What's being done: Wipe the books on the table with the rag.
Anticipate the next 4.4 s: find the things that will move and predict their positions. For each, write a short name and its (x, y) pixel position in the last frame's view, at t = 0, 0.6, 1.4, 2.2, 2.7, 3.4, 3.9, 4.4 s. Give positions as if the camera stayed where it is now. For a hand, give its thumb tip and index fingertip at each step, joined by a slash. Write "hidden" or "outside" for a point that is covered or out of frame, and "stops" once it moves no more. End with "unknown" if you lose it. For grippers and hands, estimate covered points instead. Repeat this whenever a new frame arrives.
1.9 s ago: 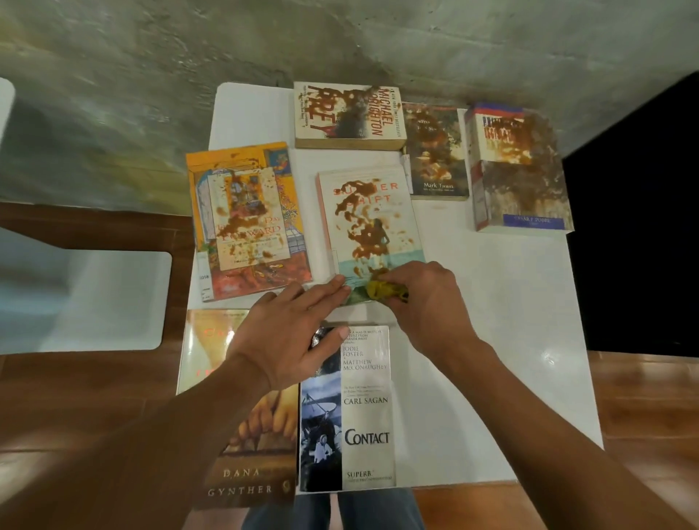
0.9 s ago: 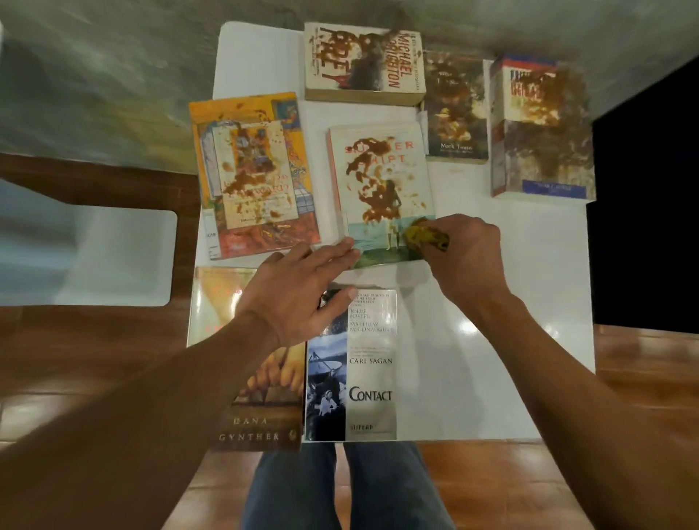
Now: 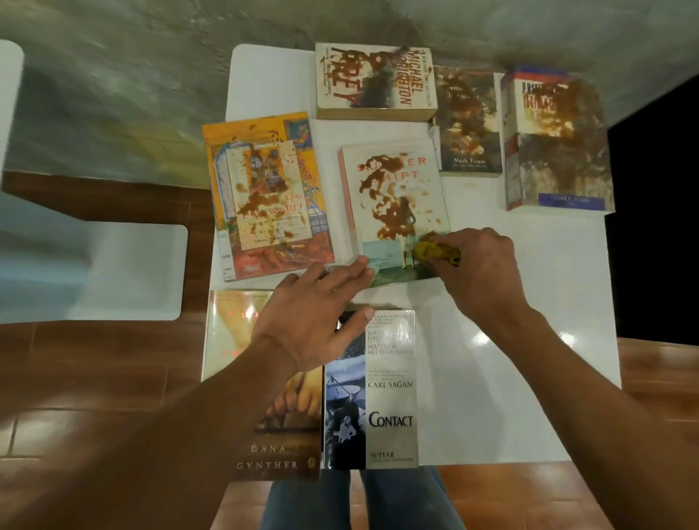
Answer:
yellow-green rag: (435, 252) (436, 243) (433, 204) (430, 182) (425, 160) (406, 163) (411, 169) (427, 157)
right hand: (427, 253)/(426, 236) (431, 244)/(431, 229) (434, 201)/(434, 196) (425, 182)/(434, 169) (416, 154)/(430, 138) (405, 161)/(405, 144) (404, 166)/(410, 146) (427, 145)/(433, 140)

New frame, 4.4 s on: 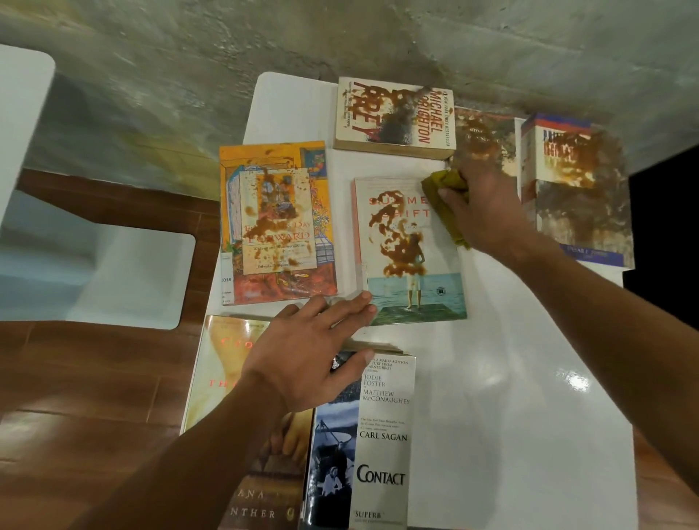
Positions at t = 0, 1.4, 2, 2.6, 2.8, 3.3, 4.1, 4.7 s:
yellow-green rag: (443, 197) (395, 183) (377, 181) (365, 187) (366, 196) (370, 209) (379, 220) (407, 193)
right hand: (445, 186)/(451, 180) (391, 180)/(404, 178) (372, 185)/(368, 161) (365, 194)/(351, 172) (366, 202)/(350, 182) (370, 213)/(355, 192) (378, 228)/(361, 207) (396, 196)/(398, 176)

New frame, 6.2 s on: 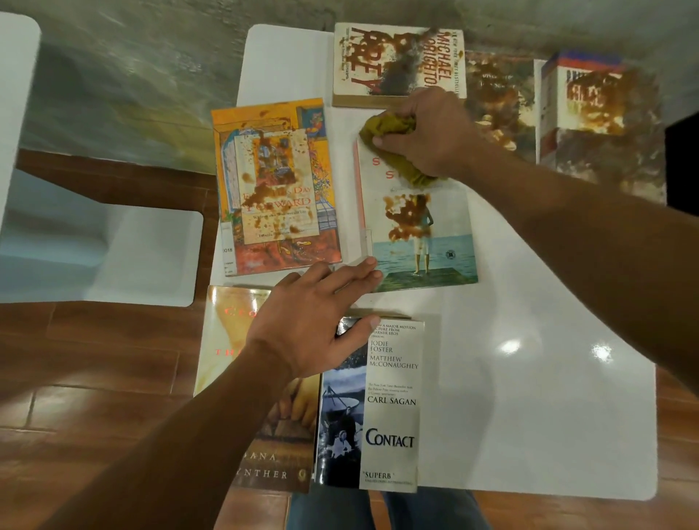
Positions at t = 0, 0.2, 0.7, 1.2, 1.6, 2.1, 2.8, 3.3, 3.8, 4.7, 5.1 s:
yellow-green rag: (388, 139) (453, 131) (433, 170) (449, 159) (379, 146) (379, 140) (416, 174) (443, 195) (445, 236) (412, 267) (427, 246)
right hand: (374, 135)/(385, 127) (437, 124)/(452, 108) (423, 172)/(416, 148) (433, 162)/(439, 143) (366, 146)/(380, 152) (368, 147)/(376, 135) (409, 183)/(399, 158) (432, 201)/(424, 176) (433, 244)/(427, 217) (395, 265)/(412, 266) (407, 247)/(428, 249)

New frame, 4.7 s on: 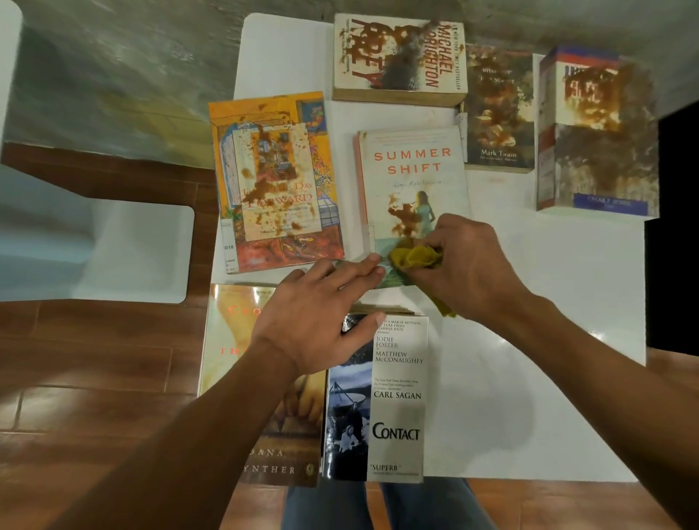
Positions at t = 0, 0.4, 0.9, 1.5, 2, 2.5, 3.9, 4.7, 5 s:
yellow-green rag: (416, 260) (432, 240) (441, 209) (433, 197) (438, 139) (395, 154) (400, 175) (417, 222) (419, 221)
left hand: (378, 307)/(374, 267) (378, 308)/(377, 267) (381, 304)/(380, 262) (381, 305)/(380, 262) (382, 304)/(381, 261) (383, 304)/(382, 262) (382, 305)/(382, 264) (393, 311)/(392, 264) (394, 308)/(392, 263)
right hand: (400, 259)/(416, 259) (412, 240)/(432, 242) (426, 205)/(442, 205) (418, 190)/(433, 191) (430, 132)/(444, 128) (397, 158)/(397, 138) (399, 179)/(388, 155) (413, 227)/(398, 210) (411, 229)/(405, 206)

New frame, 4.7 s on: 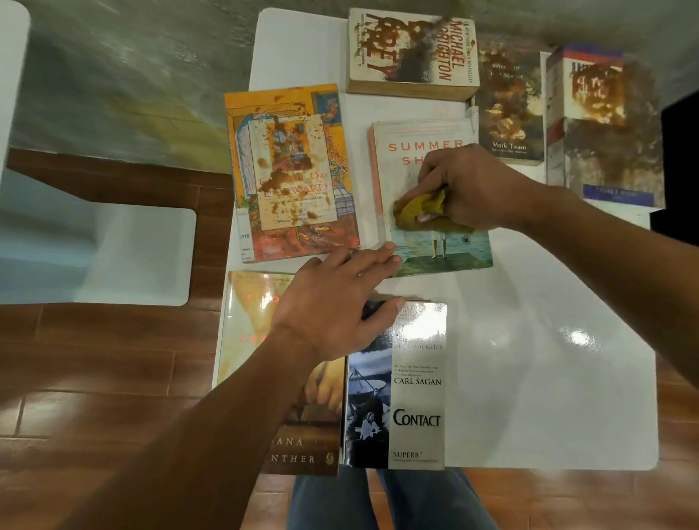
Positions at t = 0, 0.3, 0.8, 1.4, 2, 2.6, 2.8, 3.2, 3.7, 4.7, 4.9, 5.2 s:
yellow-green rag: (422, 210) (424, 209) (429, 259) (446, 225) (417, 240) (387, 119) (406, 109) (462, 113) (402, 137) (412, 267) (462, 279) (560, 266)
left hand: (400, 296)/(398, 252) (401, 294)/(397, 251) (402, 296)/(378, 252) (401, 294)/(389, 249) (400, 292)/(388, 251) (399, 292)/(388, 253) (400, 292)/(389, 252) (400, 291)/(389, 252) (400, 294)/(389, 252) (392, 292)/(373, 257) (389, 290)/(376, 258) (402, 271)/(385, 252)
right hand: (418, 215)/(402, 198) (415, 217)/(409, 195) (421, 269)/(414, 246) (449, 209)/(457, 214) (416, 266)/(426, 235) (383, 129)/(396, 105) (404, 116)/(418, 92) (460, 122)/(473, 99) (404, 150)/(405, 121) (416, 275)/(406, 248) (461, 271)/(446, 256) (581, 247)/(532, 245)

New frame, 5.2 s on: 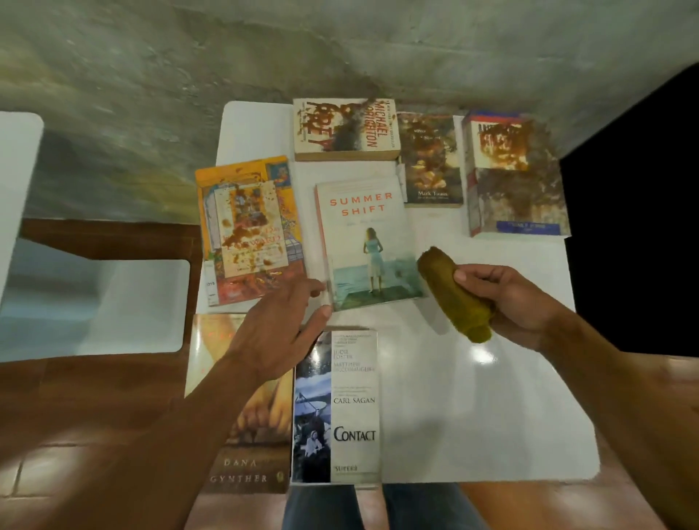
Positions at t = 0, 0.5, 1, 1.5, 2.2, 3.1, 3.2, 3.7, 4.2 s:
yellow-green rag: (453, 293) (472, 292) (454, 297) (454, 294) (468, 261) (380, 300) (378, 306) (367, 327) (358, 319)
Summer Shift paperback book: (368, 243) (367, 242) (363, 243) (369, 240) (342, 227) (233, 402) (234, 402) (248, 398) (250, 395)
left hand: (328, 307)/(322, 291) (357, 285)/(333, 273) (370, 244)/(318, 258) (359, 217)/(314, 261) (304, 220)/(309, 244) (170, 412)/(200, 418) (165, 414)/(194, 419) (194, 412)/(202, 420) (190, 417)/(177, 415)
right hand: (457, 277)/(438, 277) (484, 274)/(448, 272) (461, 275)/(426, 280) (461, 272)/(426, 276) (476, 243)/(433, 243) (377, 277)/(343, 277) (372, 280)/(339, 283) (357, 325)/(334, 291) (355, 291)/(331, 290)

